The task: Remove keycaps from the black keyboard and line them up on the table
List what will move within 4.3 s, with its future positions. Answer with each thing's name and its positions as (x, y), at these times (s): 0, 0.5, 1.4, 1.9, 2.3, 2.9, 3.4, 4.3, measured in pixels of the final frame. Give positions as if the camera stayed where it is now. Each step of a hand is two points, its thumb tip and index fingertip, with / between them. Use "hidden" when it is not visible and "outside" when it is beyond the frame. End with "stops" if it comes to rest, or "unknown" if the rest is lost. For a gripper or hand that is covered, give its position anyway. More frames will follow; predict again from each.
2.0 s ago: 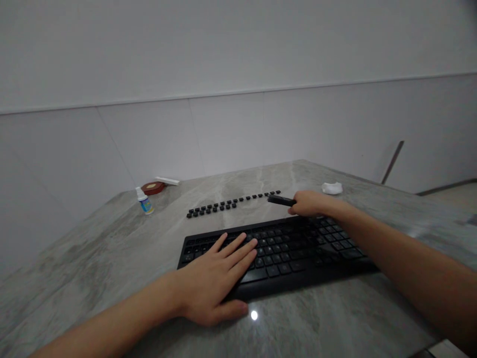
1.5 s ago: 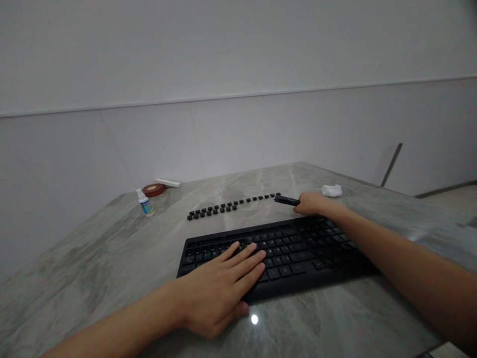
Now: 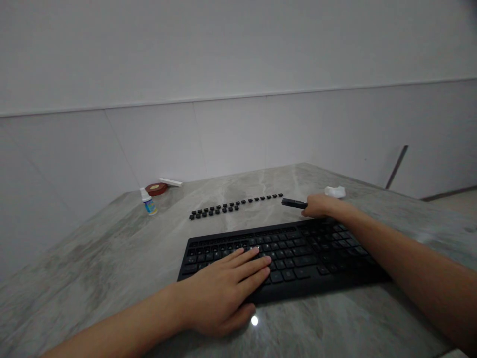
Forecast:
black utility knife: (296, 204) (287, 208) (249, 239) (249, 267) (248, 268) (259, 266) (254, 271) (246, 230)
black keyboard: (280, 260) (272, 262) (262, 265) (266, 264) stops
left hand: (248, 310)/(274, 273) (250, 312)/(274, 271) (230, 229)/(230, 239) (235, 241)/(238, 243) (232, 243)/(238, 244) (234, 254)/(246, 252) (232, 248)/(244, 242) (234, 252)/(243, 249)
right hand: (305, 213)/(309, 210) (294, 216)/(297, 216) (255, 240)/(254, 239) (251, 241)/(245, 245) (252, 242)/(244, 247) (253, 248)/(247, 245) (254, 245)/(249, 250) (248, 239)/(255, 242)

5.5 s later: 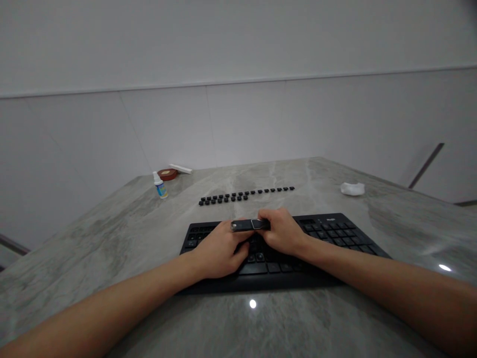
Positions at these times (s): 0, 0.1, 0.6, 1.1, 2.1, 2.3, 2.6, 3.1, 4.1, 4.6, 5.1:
black utility knife: (251, 225) (251, 225) (251, 229) (261, 217) (268, 225) (271, 236) (262, 253) (257, 251) (252, 245) stops
left hand: (247, 246)/(263, 238) (247, 246)/(263, 238) (247, 246)/(265, 232) (247, 244)/(259, 228) (246, 240)/(253, 236) (245, 240)/(252, 233) (245, 241)/(252, 227) (245, 238)/(250, 232) (244, 230)/(246, 227) stops
right hand: (263, 229)/(263, 231) (263, 229)/(262, 232) (265, 230)/(264, 232) (267, 222)/(272, 225) (270, 217)/(260, 220) (270, 223)/(260, 225) (258, 238)/(251, 234) (255, 237)/(252, 237) (252, 235)/(249, 228) stops

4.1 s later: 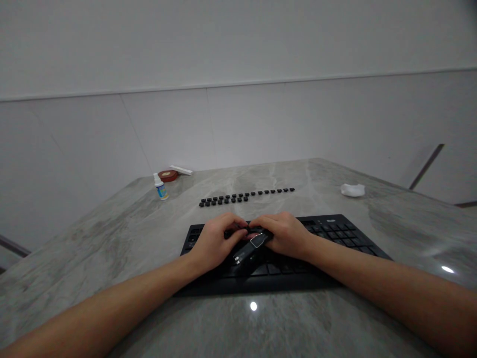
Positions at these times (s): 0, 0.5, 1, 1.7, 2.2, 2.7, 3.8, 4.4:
black utility knife: (253, 247) (254, 249) (255, 249) (255, 177) (253, 193) (252, 195) (252, 196) (257, 183)
black keycap: (247, 227) (245, 228) (246, 229) hidden hidden hidden hidden (252, 199)
right hand: (252, 237)/(249, 229) (252, 233)/(249, 226) (254, 234)/(250, 226) (252, 180)/(259, 185) (255, 197)/(257, 197) (254, 200)/(255, 200) (255, 200)/(255, 200) (256, 188)/(259, 192)

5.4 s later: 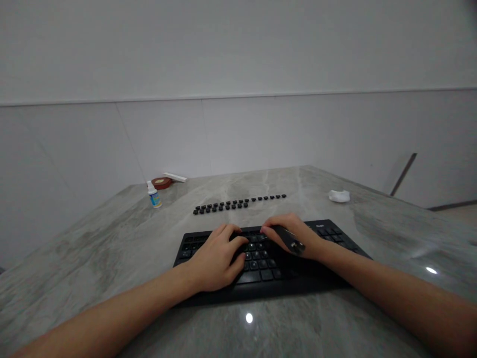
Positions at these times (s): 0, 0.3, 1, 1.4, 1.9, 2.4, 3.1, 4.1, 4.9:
black utility knife: (289, 240) (290, 249) (276, 256) (270, 237) (270, 238) (272, 238) (271, 238) (264, 237) (264, 229)
right hand: (263, 229)/(264, 236) (263, 241)/(280, 247) (258, 238)/(271, 246) (259, 226)/(273, 237) (257, 226)/(268, 236) (257, 227)/(269, 237) (256, 228)/(269, 237) (255, 226)/(268, 236) (261, 224)/(270, 234)

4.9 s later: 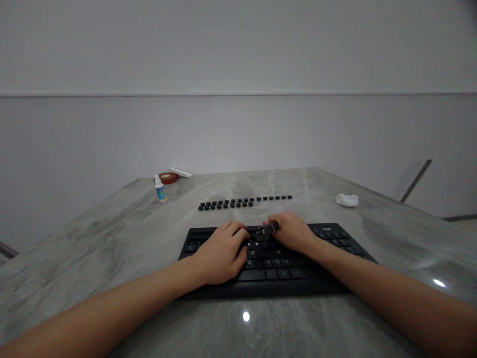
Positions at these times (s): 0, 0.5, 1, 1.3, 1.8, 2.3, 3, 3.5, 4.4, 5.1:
black utility knife: (269, 229) (272, 233) (277, 229) (275, 226) (272, 235) (273, 228) (280, 262) (268, 233) (263, 228) (263, 234)
left hand: (245, 249)/(252, 244) (247, 250)/(253, 244) (246, 251)/(253, 244) (246, 249)/(257, 239) (247, 249)/(250, 225) (247, 249)/(252, 226) (247, 250)/(257, 230) (246, 251)/(257, 241) (246, 250)/(261, 237) (247, 251)/(259, 237)
right hand: (267, 224)/(275, 234) (264, 225)/(275, 237) (267, 227)/(276, 237) (268, 220)/(280, 234) (263, 228)/(277, 240) (268, 226)/(280, 236) (265, 241)/(279, 248) (267, 238)/(277, 246) (266, 235)/(271, 243) (273, 237)/(271, 242)

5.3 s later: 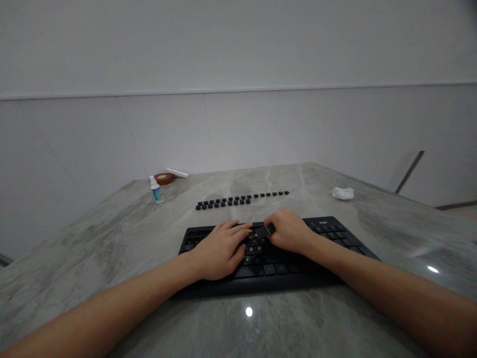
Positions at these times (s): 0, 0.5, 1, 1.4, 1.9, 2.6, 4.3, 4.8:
black utility knife: (261, 234) (266, 221) (263, 215) (264, 213) (261, 212) (276, 205) hidden hidden
right hand: (271, 232)/(268, 237) (262, 231)/(275, 237) (263, 228)/(274, 235) (262, 226)/(272, 235) (263, 226)/(274, 233) (274, 218)/(283, 225) unknown

